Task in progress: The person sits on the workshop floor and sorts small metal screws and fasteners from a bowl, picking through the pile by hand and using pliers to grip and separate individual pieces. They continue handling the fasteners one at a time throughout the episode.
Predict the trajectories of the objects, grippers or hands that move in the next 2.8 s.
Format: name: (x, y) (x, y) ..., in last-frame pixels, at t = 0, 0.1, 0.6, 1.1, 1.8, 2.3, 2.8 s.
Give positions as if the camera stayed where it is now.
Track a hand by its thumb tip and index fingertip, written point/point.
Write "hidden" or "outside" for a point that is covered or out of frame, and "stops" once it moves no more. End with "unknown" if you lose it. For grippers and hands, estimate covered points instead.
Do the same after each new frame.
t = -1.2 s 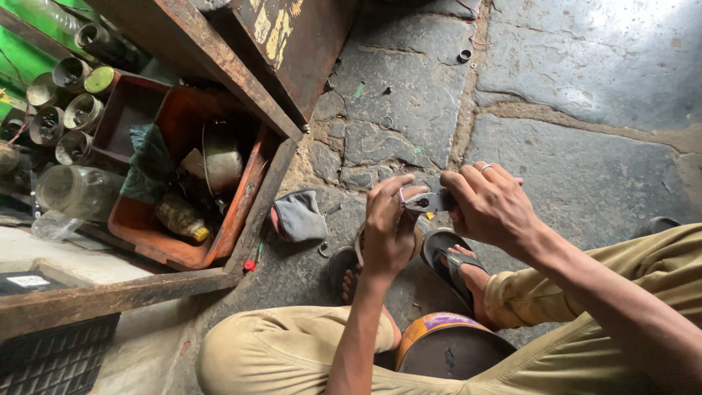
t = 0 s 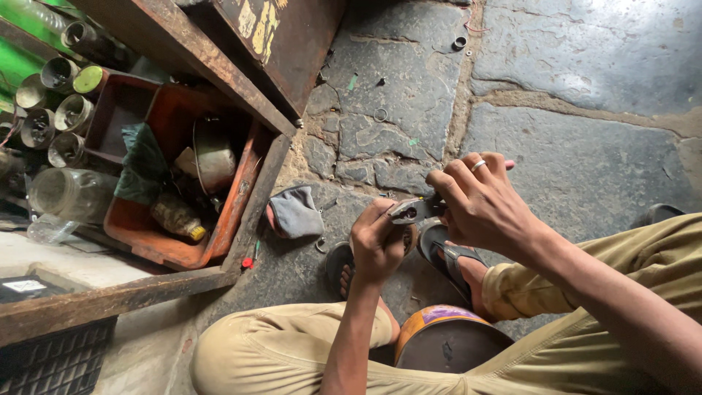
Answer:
right hand: (447, 212)/(433, 174) (445, 213)/(432, 174) (444, 208)/(438, 183) (440, 213)/(432, 180) (442, 206)/(438, 180) (446, 212)/(434, 178) (441, 207)/(438, 188)

